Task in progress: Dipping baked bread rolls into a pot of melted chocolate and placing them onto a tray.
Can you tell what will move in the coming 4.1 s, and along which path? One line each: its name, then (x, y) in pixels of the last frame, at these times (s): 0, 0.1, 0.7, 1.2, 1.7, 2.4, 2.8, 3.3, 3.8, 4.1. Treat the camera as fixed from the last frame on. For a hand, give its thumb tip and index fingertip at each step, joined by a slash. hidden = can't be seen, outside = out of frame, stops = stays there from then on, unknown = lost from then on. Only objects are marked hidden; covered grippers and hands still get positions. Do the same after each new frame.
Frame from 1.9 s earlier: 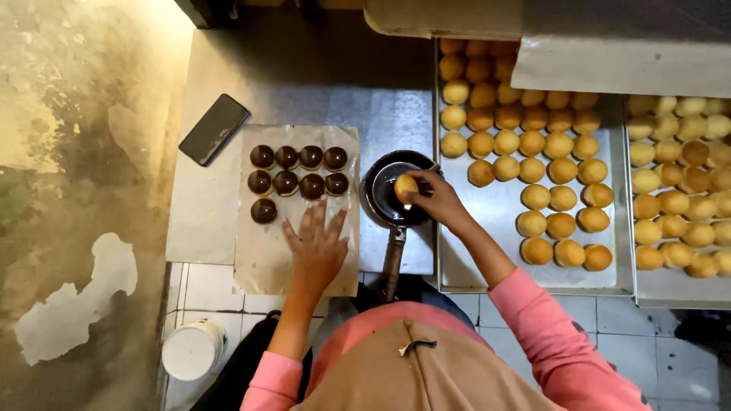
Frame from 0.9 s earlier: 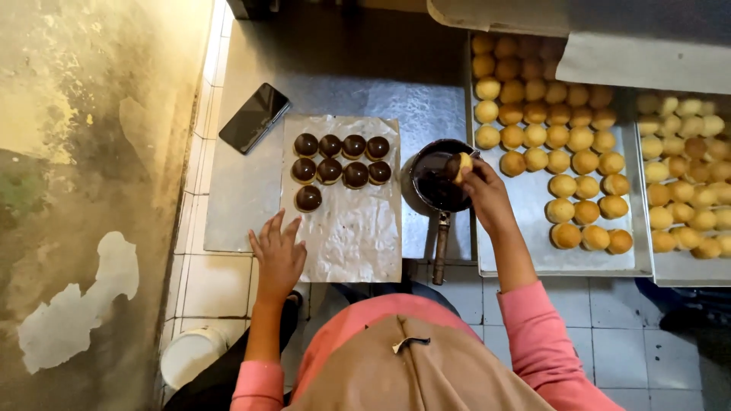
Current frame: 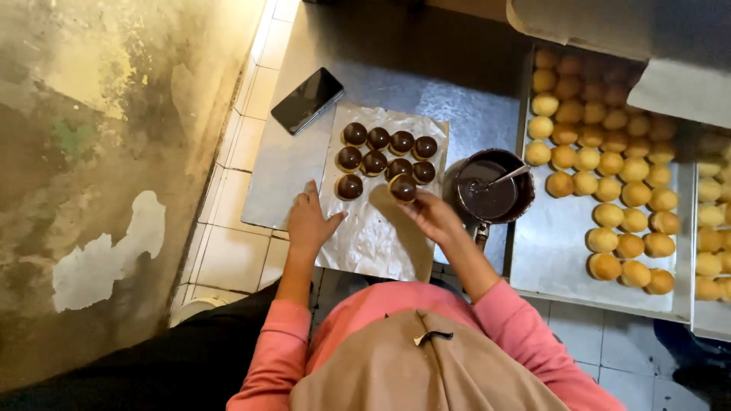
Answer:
round golden bread roll: (402, 188) (381, 194) (380, 195) (376, 190) stops
round golden bread roll: (560, 184) (560, 184) (560, 184) (560, 184) (545, 193) (553, 212) (504, 186) (483, 190) (511, 176) (505, 181)
left hand: (344, 215)/(311, 183) (346, 214)/(311, 181) (343, 205)/(312, 179) (336, 211)/(306, 184) (306, 201)/(298, 185) (298, 196)/(289, 182) stops
right hand: (419, 191)/(414, 185) (398, 194)/(392, 190) (396, 201)/(396, 195) (417, 199)/(417, 187) (547, 191)/(557, 180) (546, 216)/(561, 211) (502, 197)/(514, 172) (478, 203)/(485, 182) (524, 185)/(517, 174) (517, 193)/(509, 185)

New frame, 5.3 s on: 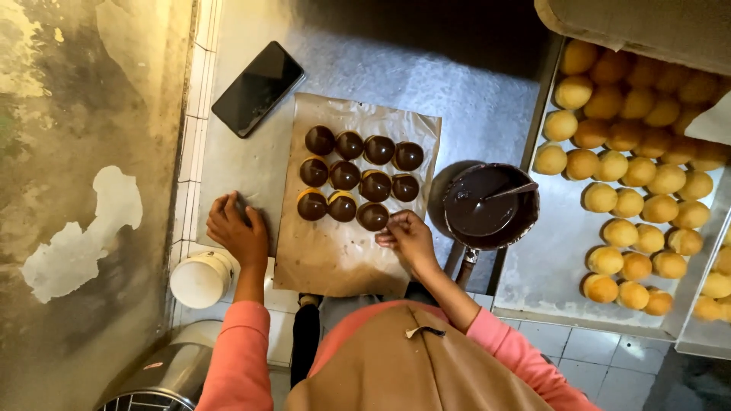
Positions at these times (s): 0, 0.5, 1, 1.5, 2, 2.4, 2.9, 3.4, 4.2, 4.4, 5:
round golden bread roll: (549, 160) (549, 160) (544, 151) (546, 167) (556, 170) (506, 187) (476, 194) (513, 195) (411, 203) (406, 200) (402, 201)
right hand: (391, 222)/(390, 217) (398, 227)/(394, 210) (548, 154)/(561, 138) (542, 184)/(555, 166) (555, 180)/(571, 170) (506, 199)/(524, 171) (469, 208)/(482, 186) (525, 205)/(524, 187) (419, 216)/(423, 205) (416, 212)/(425, 205) (477, 241)/(481, 222)

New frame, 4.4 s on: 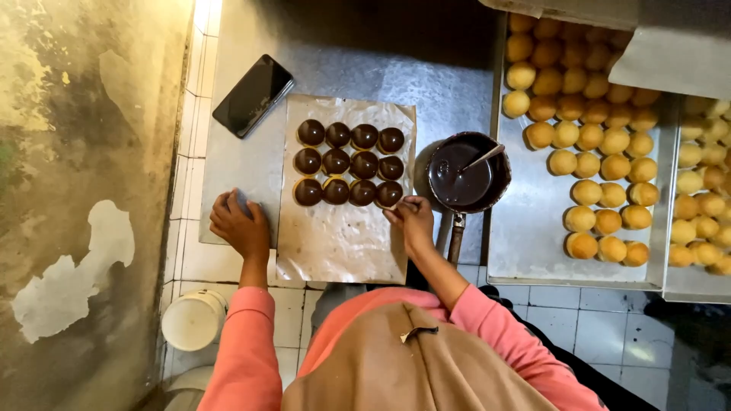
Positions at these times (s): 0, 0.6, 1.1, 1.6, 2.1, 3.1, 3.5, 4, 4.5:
round golden bread roll: (579, 219) (579, 219) (563, 218) (547, 219) (456, 172) (479, 168) (412, 202) (309, 224) (309, 229)
left hand: (253, 203)/(239, 191) (252, 201)/(238, 188) (250, 202)/(237, 189) (252, 200)/(237, 187) (250, 203)/(235, 190) (250, 200)/(235, 186) (248, 206)/(234, 190) (275, 243)/(263, 234) (284, 238)/(274, 228)
right hand: (399, 204)/(406, 198) (455, 213)/(455, 195) (566, 219)/(580, 215) (537, 224)/(559, 213) (450, 183)/(461, 160) (488, 180)/(486, 167) (424, 212)/(422, 200) (323, 229)/(321, 220) (323, 231)/(320, 222)

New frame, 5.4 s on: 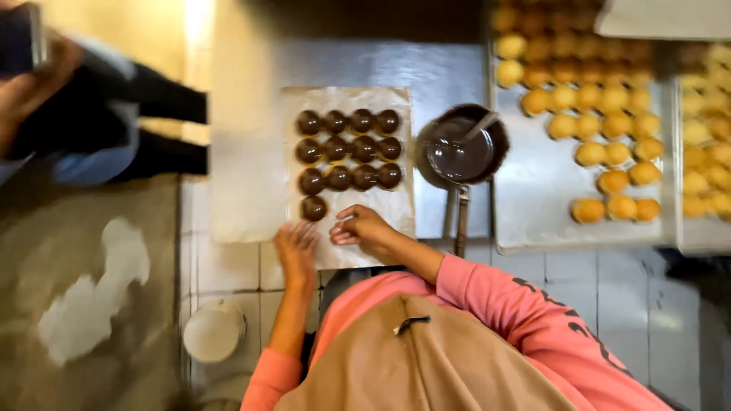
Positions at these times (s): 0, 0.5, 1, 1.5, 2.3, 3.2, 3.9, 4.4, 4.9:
round golden bread roll: (620, 208) (624, 193) (625, 196) (546, 185) (482, 161) (470, 140) (471, 148) (496, 135) (509, 129)
round golden bread roll: (588, 210) (587, 200) (591, 207) (532, 209) (543, 188) stops
left hand: (282, 233)/(287, 224) (283, 234)/(276, 229) (285, 242)/(278, 232) (280, 233)/(267, 230) (256, 193)/(245, 180) stops
right hand: (343, 222)/(342, 213) (590, 186)/(617, 180) (597, 197)/(632, 187) (532, 201)/(560, 180) (494, 154)/(490, 142) (460, 147)/(475, 133) (467, 153)/(478, 142) (498, 132)/(508, 122) (527, 135)/(521, 130)

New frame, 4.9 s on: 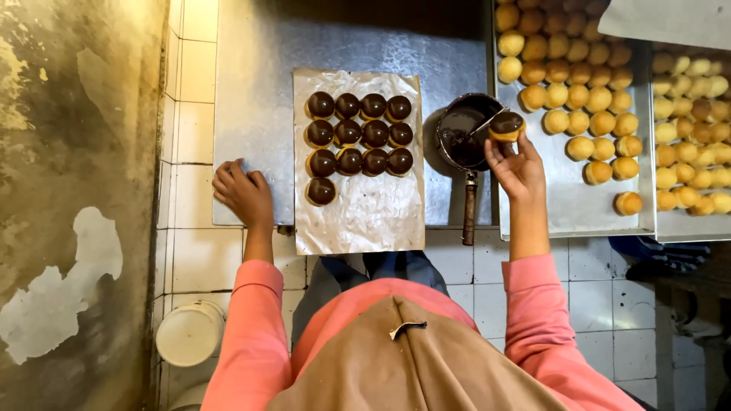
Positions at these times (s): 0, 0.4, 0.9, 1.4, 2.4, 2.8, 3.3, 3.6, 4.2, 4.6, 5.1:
round golden bread roll: (506, 126) (471, 120) (456, 132) (493, 121) (352, 192) stops
round golden bread roll: (532, 185) (532, 185) (532, 185) (532, 185) (532, 185) (532, 185) (530, 182) (519, 188) (527, 176) (466, 135) (474, 128)
right hand: (522, 133)/(515, 129) (472, 123)/(479, 108) (454, 143)/(458, 128) (500, 125)/(507, 118) (367, 200)/(366, 189) (366, 197)/(366, 190) (527, 178)/(529, 173) (522, 188)/(529, 190) (518, 179)/(539, 170) (458, 148)/(470, 123) (469, 138)/(481, 122)

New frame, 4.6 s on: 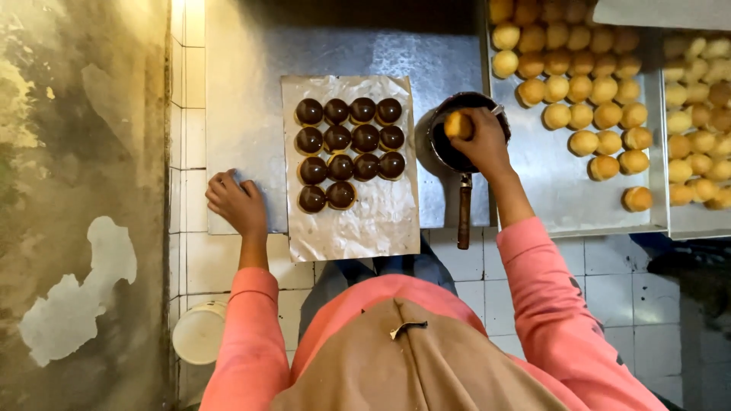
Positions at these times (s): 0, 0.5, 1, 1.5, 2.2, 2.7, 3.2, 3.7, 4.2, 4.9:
round golden bread roll: (458, 126) (466, 119) (487, 117) (411, 171) (372, 199) stops
round golden bread roll: (603, 168) (603, 168) (603, 168) (603, 168) (603, 168) (593, 140) (587, 166) (488, 126) (450, 138) (487, 129)
right hand: (452, 140)/(463, 113) (462, 129)/(474, 111) (501, 125)/(494, 121) (428, 179)/(426, 170) (392, 206)/(385, 198) (560, 157)/(561, 150) (575, 160)/(578, 161) (490, 128)/(484, 117) (446, 150)/(451, 129) (493, 138)/(492, 131)

